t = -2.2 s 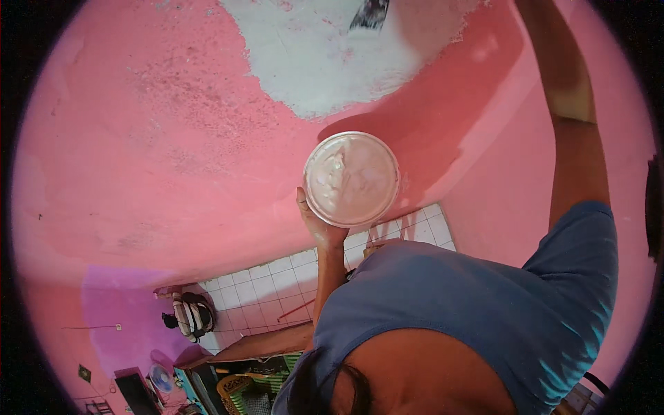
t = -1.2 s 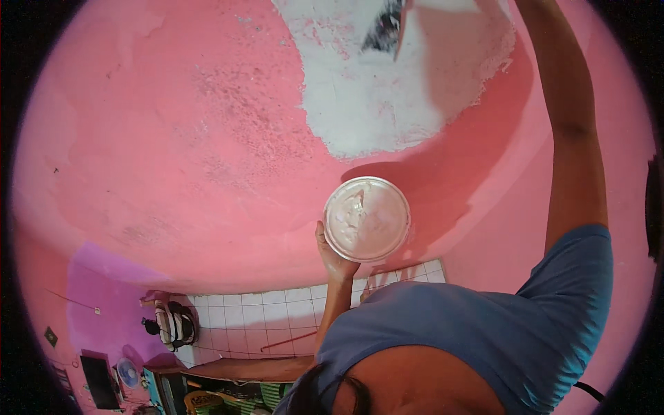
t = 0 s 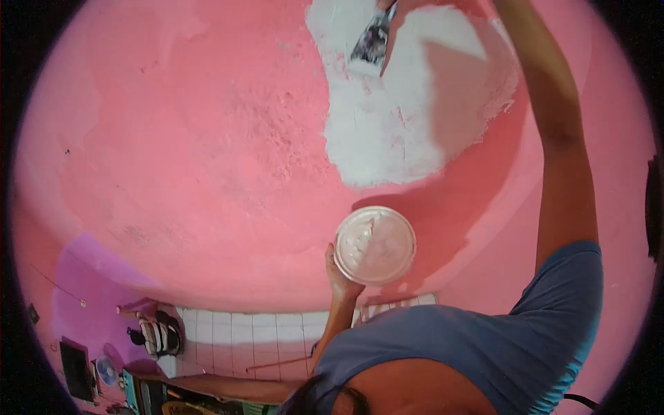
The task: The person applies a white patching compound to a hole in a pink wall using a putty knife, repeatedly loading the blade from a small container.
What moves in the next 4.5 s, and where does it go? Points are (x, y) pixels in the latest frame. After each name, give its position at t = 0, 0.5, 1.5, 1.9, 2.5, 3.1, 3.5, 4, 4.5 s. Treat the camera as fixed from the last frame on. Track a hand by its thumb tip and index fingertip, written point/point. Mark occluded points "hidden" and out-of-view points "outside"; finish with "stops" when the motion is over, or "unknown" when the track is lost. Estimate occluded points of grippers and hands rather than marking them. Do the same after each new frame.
round white plastic lid with putty: (375, 246) (366, 241) (355, 243) (348, 241) (345, 242) (331, 237) (320, 235) (347, 227) (364, 219)
dark metal putty knife: (377, 29) (407, 239) (405, 245) (394, 246) (417, 242) (404, 241) (396, 251) (405, 239) (490, 123)
left hand: (330, 244)/(352, 226) (322, 248)/(342, 226) (320, 255)/(333, 234) (321, 256)/(325, 236) (320, 258)/(324, 239) (298, 259)/(307, 237) (288, 257)/(297, 234) (312, 246)/(323, 221) (327, 233)/(341, 210)
right hand: (394, 8)/outside (437, 225)/(437, 231) (435, 255)/(431, 248) (428, 257)/(412, 248) (452, 248)/(435, 241) (433, 254)/(425, 241) (421, 260)/(411, 254) (433, 248)/(425, 247) (514, 133)/(514, 122)

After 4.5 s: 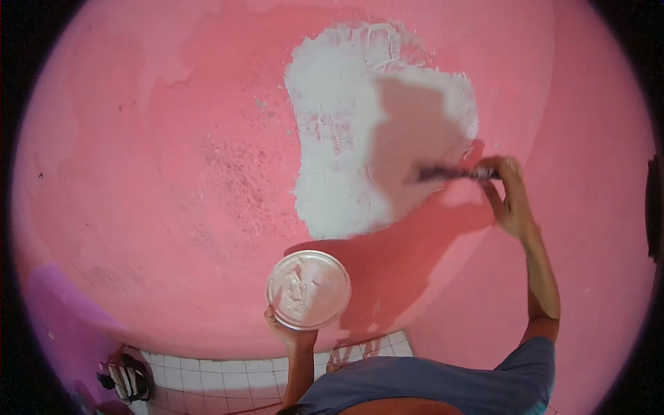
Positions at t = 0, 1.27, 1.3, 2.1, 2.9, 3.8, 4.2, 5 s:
round white plastic lid with putty: (308, 289) (338, 284) (337, 284) (339, 288) hidden (347, 284) stops
dark metal putty knife: (453, 172) (379, 48) (379, 47) (386, 47) (389, 47) (391, 2) (369, 37) (353, 24)
left hand: (267, 306)/(284, 279) (300, 291)/(321, 273) stops
right hand: (482, 181)/(482, 167) (383, 34)/outside (383, 33)/outside (394, 29)/outside (397, 26)/outside outside (374, 23)/outside (361, 5)/outside

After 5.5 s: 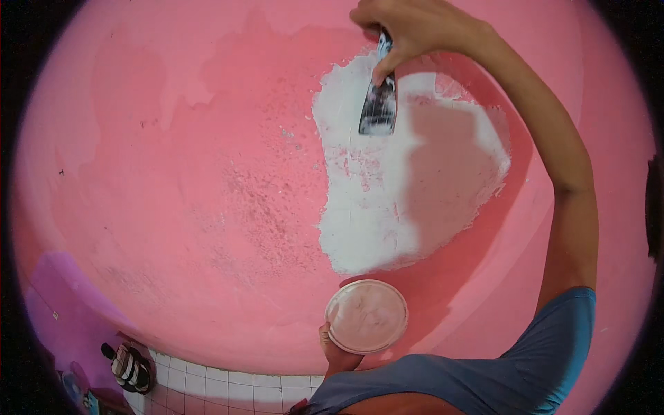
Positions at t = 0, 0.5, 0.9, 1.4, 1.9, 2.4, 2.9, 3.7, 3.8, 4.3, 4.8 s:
dark metal putty knife: (381, 92) (388, 15) (387, 84) (389, 87) (398, 49) (373, 19) (355, 61) (334, 43) (338, 45) (337, 73) (361, 124)
right hand: (381, 70)/(391, 27) outside (389, 65)/(401, 23) (395, 67)/(410, 26) (405, 27)/outside (385, 0)/outside (360, 38)/outside (344, 24)/outside (345, 27)/outside (338, 56)/(338, 13) (362, 106)/(347, 74)

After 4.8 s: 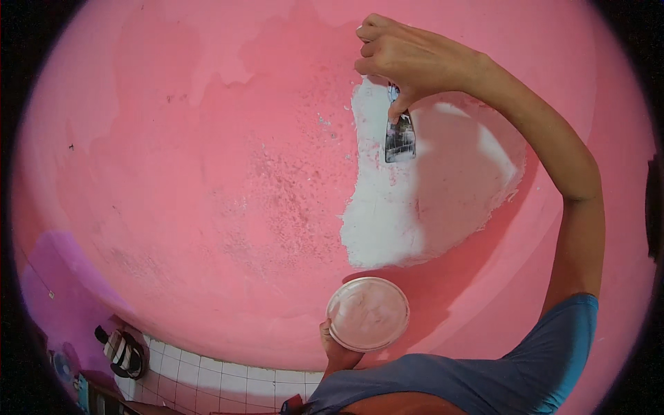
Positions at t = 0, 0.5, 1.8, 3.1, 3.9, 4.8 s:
dark metal putty knife: (398, 123) (385, 114) (391, 147) (388, 168) (398, 116) (430, 101)
right hand: (400, 107)/(392, 76) (388, 88)/(385, 53) (390, 133)/(386, 99) (386, 155)/(377, 124) (415, 104)/(434, 65) (440, 87)/(467, 56)

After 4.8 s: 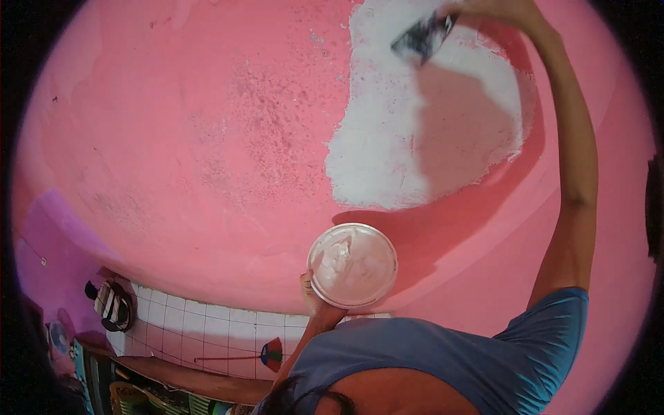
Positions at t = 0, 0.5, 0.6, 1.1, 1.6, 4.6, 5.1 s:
dark metal putty knife: (432, 30) (425, 31) (425, 46) (430, 39) (424, 37) (363, 114) (370, 151)
right hand: (445, 17)/outside (437, 18)/outside (435, 31)/outside (441, 30)/outside (437, 28)/outside (375, 86)/(380, 60) (373, 140)/(379, 111)

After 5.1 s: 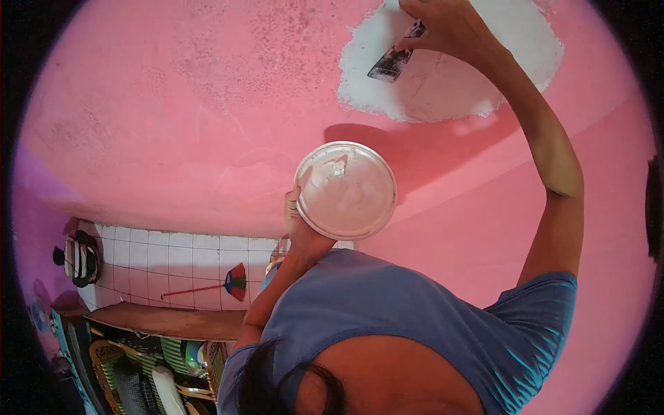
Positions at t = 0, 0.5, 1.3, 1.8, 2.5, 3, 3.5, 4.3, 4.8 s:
dark metal putty knife: (399, 54) (426, 6) (433, 18) outside outside (456, 45) (444, 16) (454, 31) outside
left hand: (296, 185)/(328, 163) (292, 187)/(327, 166) (292, 187)/(325, 164) (297, 187)/(328, 159) (278, 195)/(307, 163) (293, 190)/(326, 163) (297, 190)/(329, 164) (296, 193)/(324, 164) (295, 195)/(323, 162)
right hand: (407, 43)/(424, 13) outside outside outside outside (454, 32)/(455, 14) outside (460, 17)/outside outside

